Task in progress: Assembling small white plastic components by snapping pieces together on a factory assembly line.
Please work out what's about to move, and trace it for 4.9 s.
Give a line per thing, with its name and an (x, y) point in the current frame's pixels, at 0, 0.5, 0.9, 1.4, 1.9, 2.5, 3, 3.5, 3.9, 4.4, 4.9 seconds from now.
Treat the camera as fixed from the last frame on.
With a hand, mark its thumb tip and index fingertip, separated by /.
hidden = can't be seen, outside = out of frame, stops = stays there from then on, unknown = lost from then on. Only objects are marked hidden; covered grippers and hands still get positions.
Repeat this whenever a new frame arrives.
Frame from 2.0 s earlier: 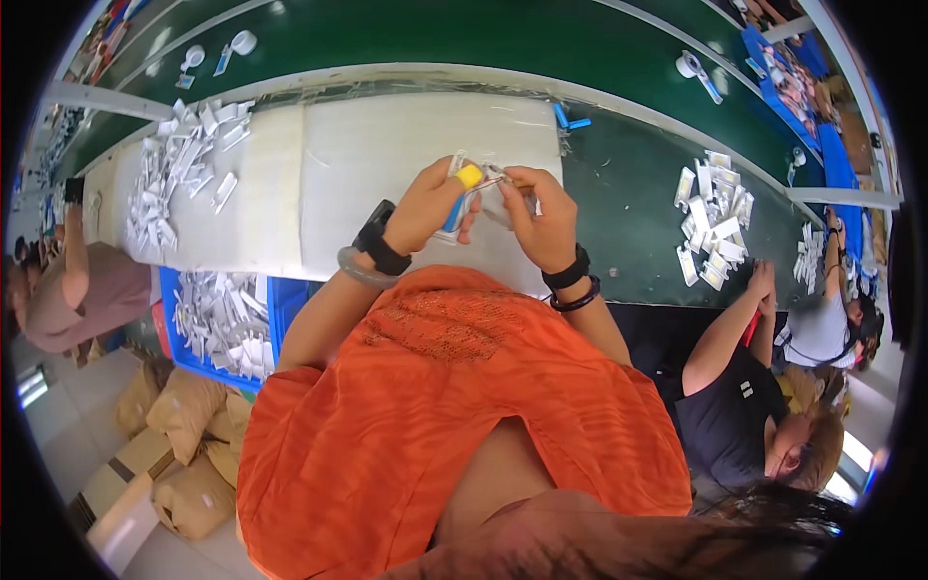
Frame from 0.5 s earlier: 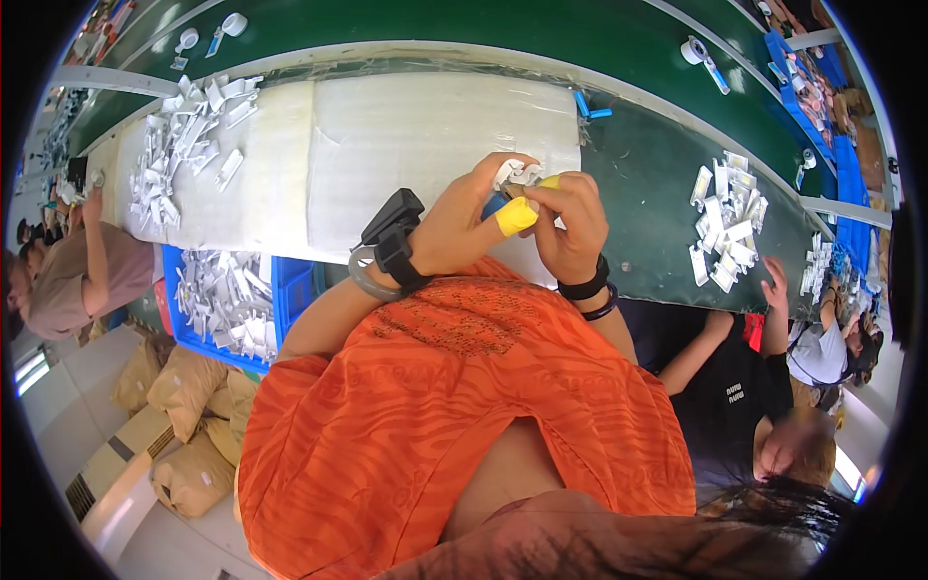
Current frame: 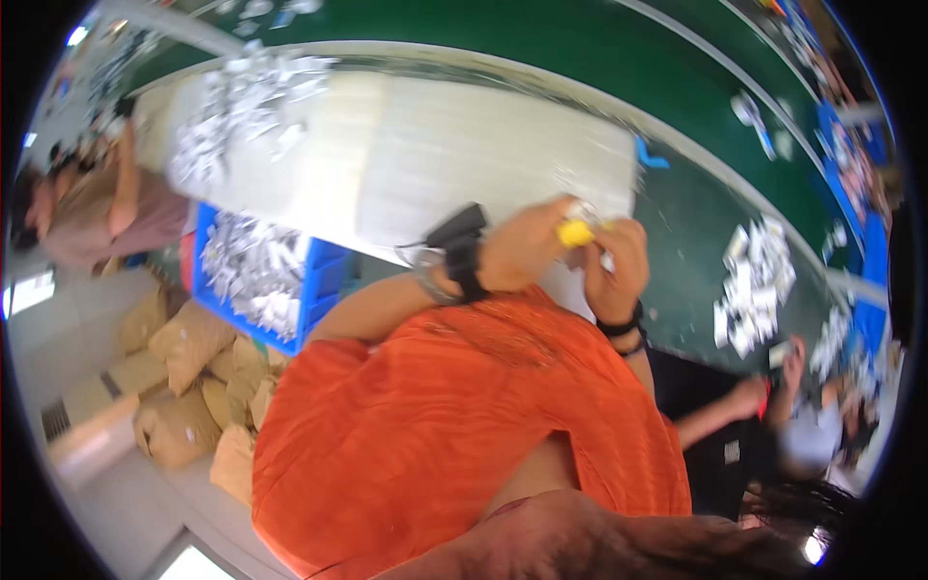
white mini handheld fan with blue battery: (583, 217) (552, 182) (441, 31) (405, 0) stops
white mini handheld fan with blue battery: (753, 122) (753, 122) (753, 122) (753, 122) (729, 102) (609, 174) (563, 193) (580, 216) (576, 211) (588, 211) (586, 218)
left hand: (573, 231)/(588, 217) (553, 133)/(563, 146) (432, 31)/(438, 32) (477, 104)/(486, 110) (506, 128)/(515, 131) (564, 172)/(575, 121) (540, 200)/(551, 179) (563, 176)/(568, 186) (557, 203)/(575, 186) (564, 225)/(592, 192) (562, 230)/(593, 202)
right hand: (589, 239)/(593, 231) (584, 213)/(592, 201) (633, 192)/(640, 178) (732, 88)/(744, 95) (690, 85)/(700, 91) (599, 145)/(587, 129) (569, 214)/(576, 208) (601, 212)/(605, 194) (592, 221)/(597, 213) (584, 227)/(593, 217) (587, 230)/(595, 224)

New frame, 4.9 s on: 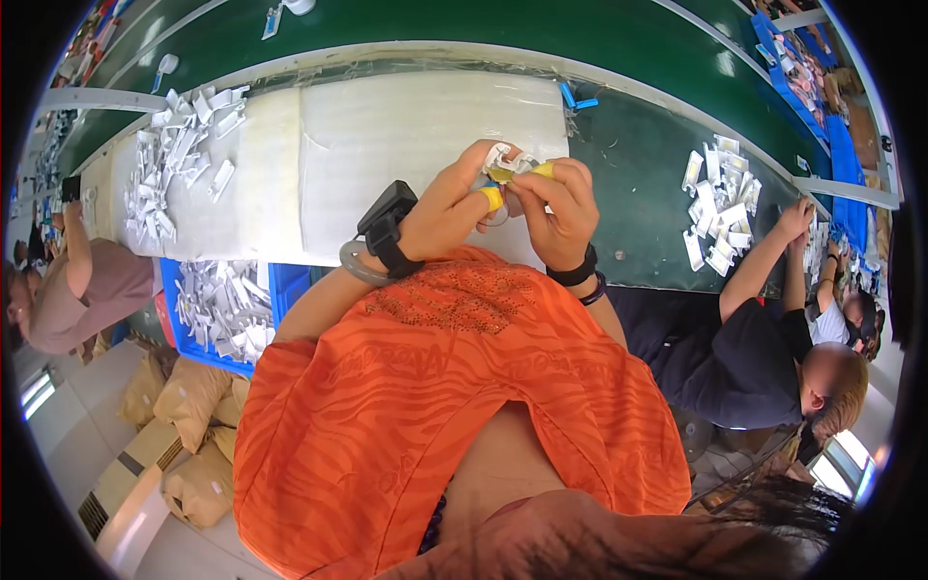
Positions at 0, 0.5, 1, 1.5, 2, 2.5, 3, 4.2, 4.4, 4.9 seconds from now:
white mini handheld fan with blue battery: (502, 177) (506, 178) (507, 184) (492, 179) (514, 164) (509, 152) (504, 148) (504, 158) stops
left hand: (488, 195)/(515, 159) (505, 192)/(520, 163) (500, 188)/(519, 172) (477, 161)/(506, 154) (484, 179)/(489, 157) (483, 176)/(481, 157) (481, 166)/(480, 157) (483, 179)/(480, 167) (480, 181)/(476, 167) (480, 186)/(475, 172)
right hand: (516, 188)/(521, 180) (519, 192)/(522, 183) (514, 197)/(520, 190) (497, 213)/(512, 149) (535, 196)/(559, 138) (526, 181)/(560, 115) (522, 177)/(556, 114) (527, 192)/(554, 133) (528, 183)/(552, 127) (533, 174)/(532, 123)

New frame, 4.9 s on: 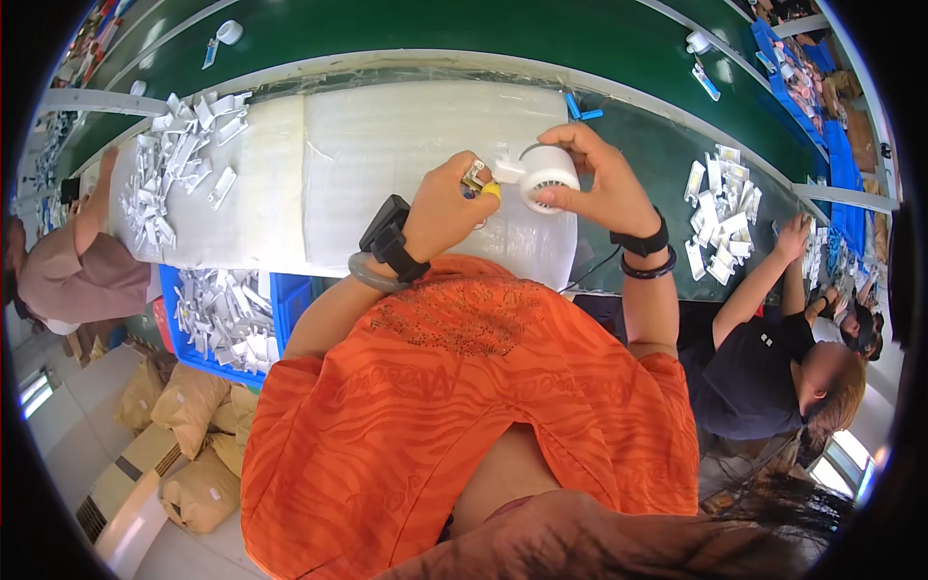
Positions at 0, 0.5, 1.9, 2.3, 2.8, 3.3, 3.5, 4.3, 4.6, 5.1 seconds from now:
white mini handheld fan with blue battery: (513, 174) (505, 184) (489, 206) (429, 213) (315, 191) (280, 190) (271, 192) (253, 218) (236, 260) (220, 276)
left hand: (489, 199)/(484, 185) (498, 207)/(503, 200) (474, 201)/(497, 209) (404, 168)/(457, 176) (281, 160)/(307, 142) (254, 171)/(267, 150) (248, 179)/(254, 158) (223, 206)/(237, 185) (209, 253)/(221, 236) (198, 276)/(206, 262)
right hand: (544, 190)/(543, 138) (541, 193)/(519, 141) (479, 162)/(477, 149) (408, 161)/(410, 160) (347, 216)/(339, 191) (320, 232)/(292, 191) (310, 242)/(290, 195) (319, 168)/(316, 153) (269, 195)/(261, 181) (248, 179)/(241, 170)

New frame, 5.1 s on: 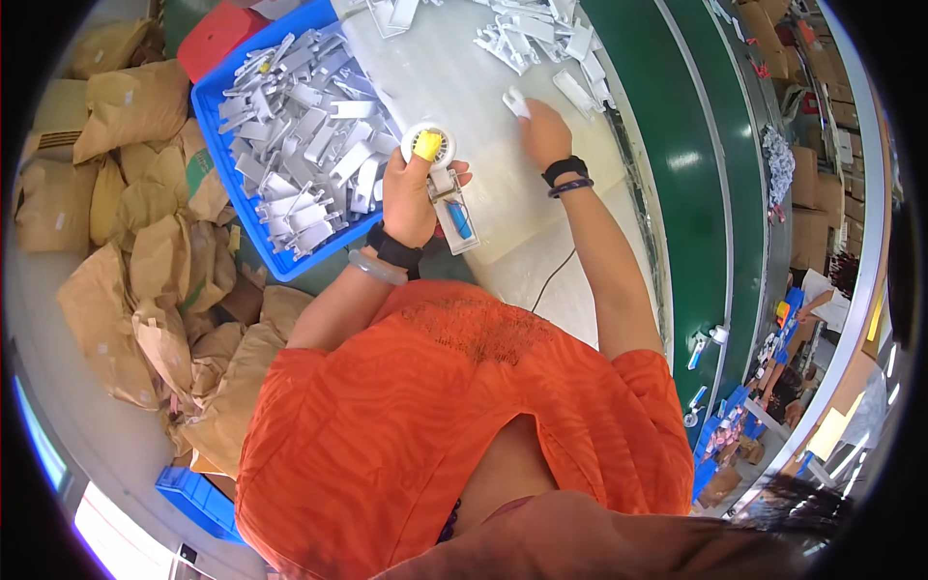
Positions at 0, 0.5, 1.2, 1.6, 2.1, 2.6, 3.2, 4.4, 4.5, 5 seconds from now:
white mini handheld fan with blue battery: (442, 181) (471, 184) (509, 202) (544, 222) (583, 233) (617, 275) (629, 286) (628, 271) (628, 270) (643, 279)
white plastic handle cover: (518, 106) (528, 143) (527, 243) (550, 258) (582, 268) (609, 314) (622, 322) (622, 306) (621, 305) (631, 312)
left hand: (425, 142)/(437, 139) (459, 143)/(465, 142) (500, 161)/(497, 155) (549, 195)/(535, 175) (590, 223)/(581, 177) (627, 272)/(637, 223) (642, 270)/(639, 234) (639, 265)/(638, 229) (639, 265)/(637, 228) (654, 274)/(660, 238)
right hand: (516, 123)/(522, 109) (526, 167)/(543, 145) (517, 273)/(545, 243) (534, 281)/(564, 256) (591, 287)/(561, 271) (607, 327)/(585, 297) (598, 332)/(635, 310) (623, 322)/(595, 307) (623, 320)/(593, 307) (640, 330)/(611, 309)

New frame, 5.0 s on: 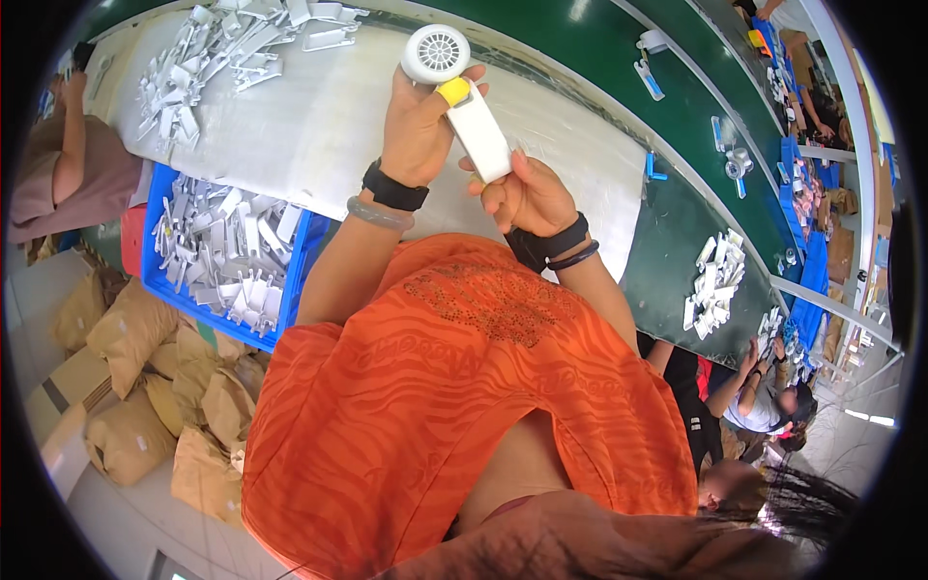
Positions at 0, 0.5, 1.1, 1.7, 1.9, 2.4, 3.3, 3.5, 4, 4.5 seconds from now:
white mini handheld fan with blue battery: (460, 99) (446, 96) (463, 7) outside stops
white plastic handle cover: (480, 136) (462, 127) (459, 33) hidden hidden hidden hidden hidden hidden hidden
white mini handheld fan with blue battery: (651, 59) (651, 59) (651, 59) (651, 59) outside (579, 92) (603, 167) (622, 178) (615, 183) (612, 183)
left hand: (458, 83)/(438, 53) (442, 77)/(441, 58) outside (470, 4)/outside (449, 37)/(454, 21) (543, 125)/(562, 63) (544, 164)/(560, 145) (553, 152)/(566, 146) (547, 176)/(571, 152) (549, 191)/(576, 165)
right hand: (526, 144)/(470, 153) (517, 142)/(460, 169) (616, 158)/(604, 156) (609, 38)/(607, 31) (596, 33)/(600, 34) (546, 103)/(558, 112) (562, 177)/(569, 173) (579, 171)/(591, 161) (577, 193)/(585, 183) (573, 193)/(584, 186)

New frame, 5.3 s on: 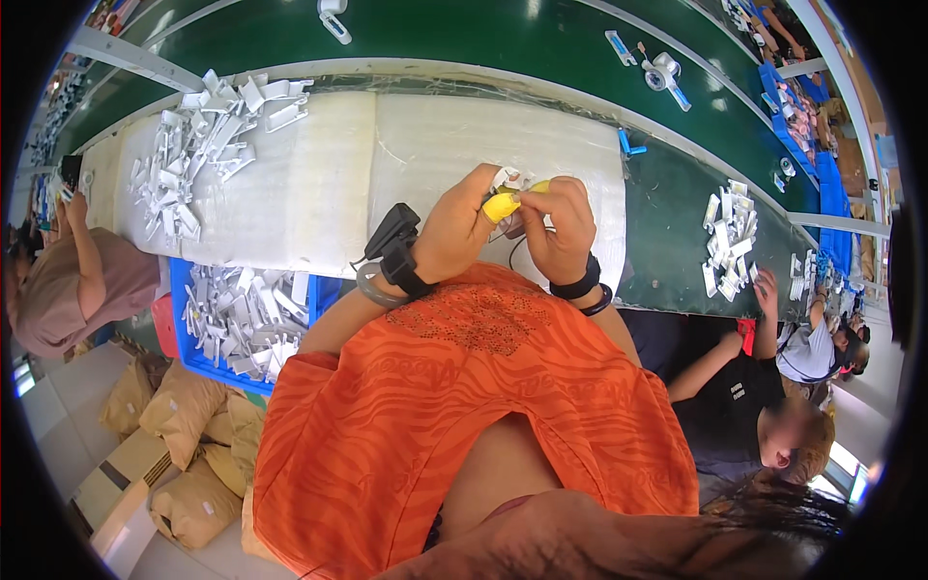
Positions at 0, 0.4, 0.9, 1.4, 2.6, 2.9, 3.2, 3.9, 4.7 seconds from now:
white mini handheld fan with blue battery: (509, 193) (500, 188) (461, 29) (399, 28) stops
white mini handheld fan with blue battery: (631, 57) (631, 57) (631, 57) (596, 41) (479, 176) (484, 173) (493, 166) (496, 178) (498, 183)
left hand: (498, 206)/(509, 189) (492, 172)/(501, 174) (442, 13)/(454, 24) (415, 65)/(420, 54) (479, 154)/(494, 151) (483, 179)/(500, 156) (481, 193)/(505, 157) (482, 204)/(505, 171) (488, 209)/(508, 182)
right hand: (521, 207)/(524, 197) (514, 193)/(515, 182) (622, 83)/(631, 72) (595, 49)/(600, 53) (525, 170)/(538, 164) (516, 186)/(520, 175) (509, 193)/(517, 180) (511, 198)/(516, 188) (514, 202)/(517, 191)

